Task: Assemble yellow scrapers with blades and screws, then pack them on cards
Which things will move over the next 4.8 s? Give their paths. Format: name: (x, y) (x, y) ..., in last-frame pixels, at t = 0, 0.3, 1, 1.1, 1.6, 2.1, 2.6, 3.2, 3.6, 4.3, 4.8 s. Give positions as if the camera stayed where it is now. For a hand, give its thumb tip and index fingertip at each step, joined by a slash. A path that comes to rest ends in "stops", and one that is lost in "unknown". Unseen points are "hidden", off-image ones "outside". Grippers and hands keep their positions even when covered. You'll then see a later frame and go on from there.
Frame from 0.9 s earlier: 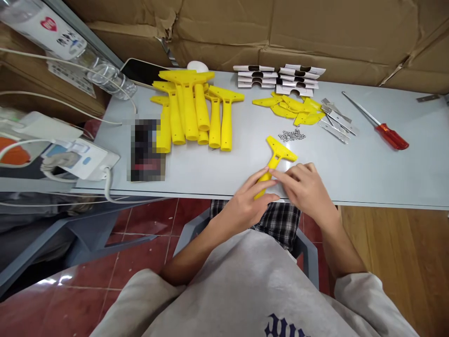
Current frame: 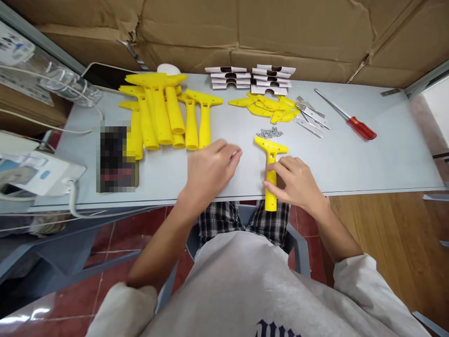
yellow T-shaped scraper handle: (271, 170) (269, 171) (251, 164) (251, 164) (252, 165) stops
metal scraper blade: hidden hidden hidden hidden hidden (313, 123) (313, 115) (249, 124) (249, 134) (249, 133) (250, 126)
left hand: (236, 152)/(238, 155) (244, 130)/(249, 129) (245, 165)/(251, 154) (244, 166)/(252, 155) (249, 181)/(259, 171) (246, 178)/(256, 168) (227, 116)/(236, 112) (234, 132)/(234, 119) (238, 134)/(242, 112) (232, 133)/(240, 134) (229, 128)/(238, 123)
right hand: (267, 180)/(271, 173) (261, 178)/(266, 168) (244, 167)/(251, 160) (247, 165)/(250, 159) (313, 127)/(312, 124) (318, 130)/(317, 124) (325, 125)/(321, 119) (250, 125)/(251, 126) (250, 137)/(252, 133) (257, 146)/(260, 133) (260, 130)/(263, 121)

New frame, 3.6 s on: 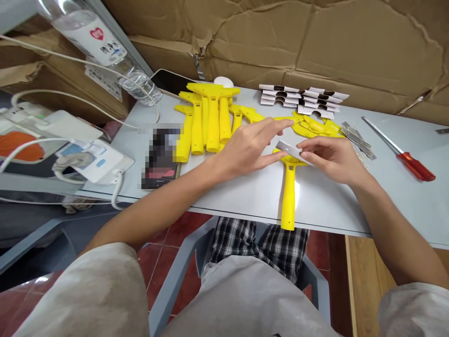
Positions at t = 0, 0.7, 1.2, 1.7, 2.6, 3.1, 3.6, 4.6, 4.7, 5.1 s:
yellow T-shaped scraper handle: (289, 188) (289, 188) (289, 188) (289, 188) (289, 188) (289, 188) (289, 188) (293, 194) (295, 193) (298, 194)
metal scraper blade: (293, 154) (294, 153) (296, 146) (308, 134) (303, 152) (301, 159) (291, 153) (287, 157) (289, 157) (296, 158)
left hand: (281, 152)/(291, 131) (277, 150)/(282, 151) (275, 145)/(282, 140) (297, 158)/(289, 162) (271, 162)/(276, 154) (277, 157)/(278, 153) (276, 152)/(279, 149) (275, 155)/(279, 157) (279, 161)/(282, 158) (282, 171)/(288, 170)
right hand: (297, 157)/(294, 153) (304, 168)/(305, 154) (310, 152)/(309, 143) (299, 151)/(294, 149) (308, 152)/(303, 151) (308, 157)/(301, 158) (302, 162)/(300, 155) (299, 166)/(294, 164) (299, 164)/(294, 165) (308, 163)/(304, 165)

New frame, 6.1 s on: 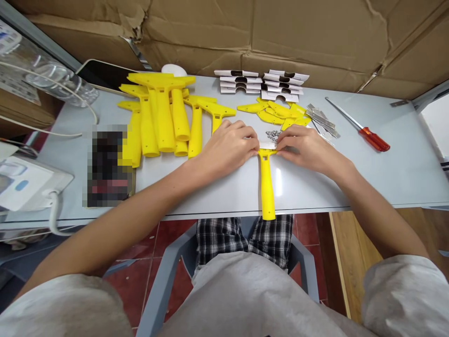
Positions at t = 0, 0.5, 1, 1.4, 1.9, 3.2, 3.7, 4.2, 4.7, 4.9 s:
right hand: (278, 150)/(275, 151) (274, 150)/(267, 148) (280, 150)/(275, 143) (277, 150)/(272, 147) (279, 148)/(272, 144) (286, 145)/(281, 139) (293, 136)/(288, 134) (297, 131)/(292, 125) (297, 126)/(293, 117) (286, 119)/(283, 106)

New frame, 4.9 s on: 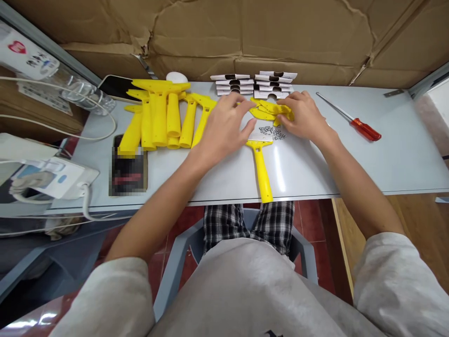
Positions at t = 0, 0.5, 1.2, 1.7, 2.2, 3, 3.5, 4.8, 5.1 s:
flat yellow cover plate: (283, 117) (278, 116) (266, 107) (266, 116) (262, 116) (257, 130) (255, 137) (253, 141) (254, 141)
left hand: (255, 124)/(253, 108) (238, 102)/(242, 99) (255, 120)/(252, 107) (258, 129)/(253, 120) (257, 127)/(245, 121) (250, 133)/(243, 121) (248, 138)/(248, 128) (246, 142)/(248, 136) (248, 147)/(250, 136)
right hand: (278, 115)/(276, 104) (268, 108)/(271, 112) (265, 107)/(270, 112) (260, 118)/(265, 104) (254, 122)/(265, 104) (264, 136)/(267, 129) (272, 137)/(266, 140) (268, 145)/(264, 144) (267, 147)/(262, 141)

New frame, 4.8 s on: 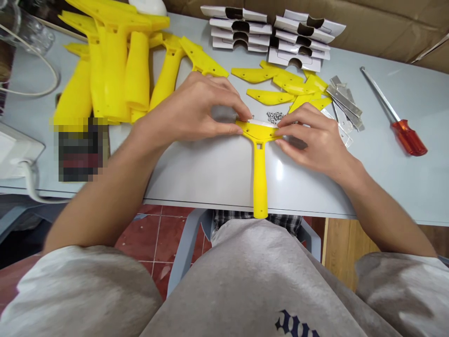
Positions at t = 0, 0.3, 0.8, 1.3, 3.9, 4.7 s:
flat yellow cover plate: (258, 132) (258, 132) (259, 133) (276, 142) (294, 136) (294, 136)
left hand: (247, 133)/(252, 124) (249, 140)/(255, 124) (249, 138)/(255, 128) (263, 143)/(268, 143) (282, 145)/(281, 134) (249, 99)/(255, 96)
right hand: (276, 140)/(271, 137) (275, 142)/(270, 132) (275, 140)/(270, 134) (291, 147)/(285, 141) (306, 151)/(303, 134) (320, 143)/(314, 110)

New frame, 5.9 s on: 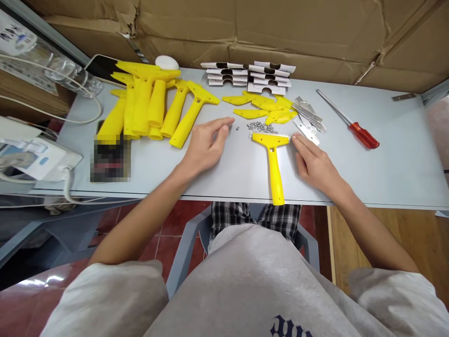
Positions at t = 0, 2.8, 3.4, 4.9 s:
left hand: (228, 129)/(237, 123) (249, 123)/(252, 127) (242, 118)/(243, 124) (252, 139)/(260, 138)
right hand: (297, 155)/(287, 136) (285, 166)/(284, 143) (286, 166)/(285, 143) (271, 161)/(268, 145)

